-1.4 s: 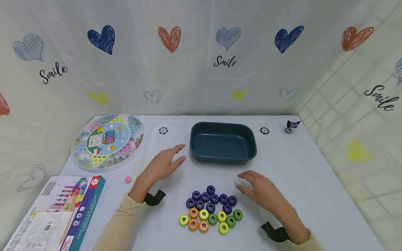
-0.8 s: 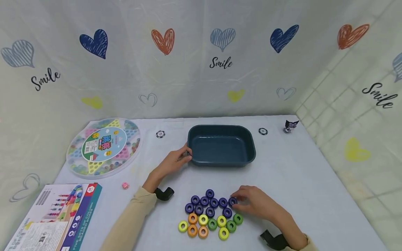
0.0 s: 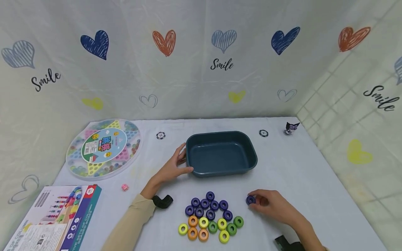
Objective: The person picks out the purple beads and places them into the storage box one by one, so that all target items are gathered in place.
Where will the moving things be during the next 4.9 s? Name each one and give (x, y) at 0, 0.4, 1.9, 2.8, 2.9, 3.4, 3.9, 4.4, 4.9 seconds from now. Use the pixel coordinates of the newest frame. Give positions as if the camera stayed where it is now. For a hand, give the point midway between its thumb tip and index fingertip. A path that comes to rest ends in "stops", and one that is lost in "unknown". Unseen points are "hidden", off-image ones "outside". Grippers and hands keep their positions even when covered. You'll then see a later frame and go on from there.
purple ring bead: (251, 200) (254, 187) (202, 148) stops
purple ring bead: (224, 205) (224, 205) (224, 205) (224, 205) (224, 205) (224, 202) (235, 201) (236, 191) (223, 158)
right hand: (255, 203) (258, 189) (209, 150) (220, 180) (222, 193) (228, 206) (238, 204) (240, 193) (228, 160)

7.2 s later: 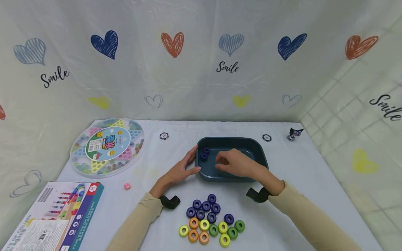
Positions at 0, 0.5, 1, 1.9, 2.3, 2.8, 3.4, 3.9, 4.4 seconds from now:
purple ring bead: (229, 219) (229, 219) (230, 213) (239, 203) (239, 192) (230, 165) (218, 155) (211, 161) (205, 163)
right hand: (222, 167) (231, 214) (233, 217) (244, 206) (243, 196) (234, 168) (221, 156) (217, 163) (215, 165)

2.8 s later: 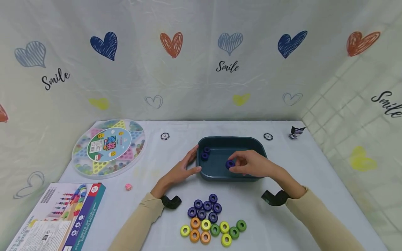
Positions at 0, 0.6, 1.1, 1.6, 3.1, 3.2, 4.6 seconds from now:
purple ring bead: (231, 165) (218, 154) (211, 161) (205, 163) stops
purple ring bead: (217, 208) (217, 208) (217, 208) (217, 208) (217, 208) (217, 207) (234, 188)
right hand: (235, 167) (222, 156) (218, 162) (216, 164) (217, 202) (219, 206) (238, 191)

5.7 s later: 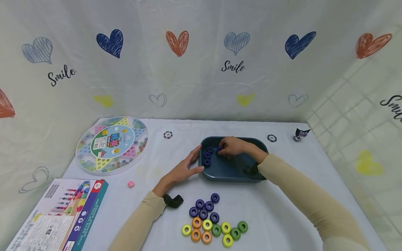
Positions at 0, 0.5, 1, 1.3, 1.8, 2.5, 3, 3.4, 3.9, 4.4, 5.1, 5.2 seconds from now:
purple ring bead: (215, 198) (215, 198) (215, 198) (215, 198) (215, 198) (218, 199) (225, 203) (226, 201) (226, 177) (221, 156) (217, 154) (217, 155)
right hand: (224, 151) (224, 152) (222, 151) (225, 151) (218, 176) (221, 203) (229, 206) (230, 203) (231, 180) (225, 158) (221, 155) (221, 157)

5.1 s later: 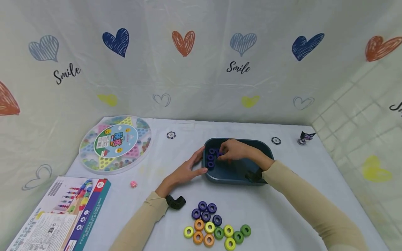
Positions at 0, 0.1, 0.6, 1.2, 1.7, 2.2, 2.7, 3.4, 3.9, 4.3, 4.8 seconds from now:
purple ring bead: (212, 208) (212, 208) (212, 208) (212, 208) (212, 208) (212, 208) (213, 208) (222, 206) (225, 186) (226, 166) (222, 156)
right hand: (225, 157) (225, 159) (225, 160) (226, 159) (223, 178) (217, 212) (218, 211) (227, 211) (230, 190) (230, 168) (226, 159)

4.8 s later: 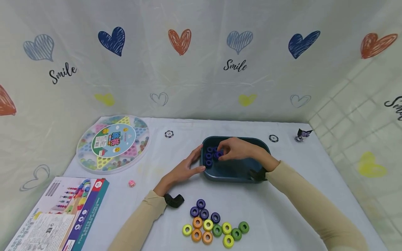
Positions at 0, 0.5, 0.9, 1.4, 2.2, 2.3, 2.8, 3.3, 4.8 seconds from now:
purple ring bead: (220, 154) (217, 161) stops
purple ring bead: (215, 218) (215, 218) (215, 218) (215, 218) (215, 218) (215, 218) (215, 217) (225, 209) (233, 155)
right hand: (224, 157) (222, 163) (221, 163) (222, 163) (213, 186) (213, 196) (219, 221) (228, 214) (239, 158)

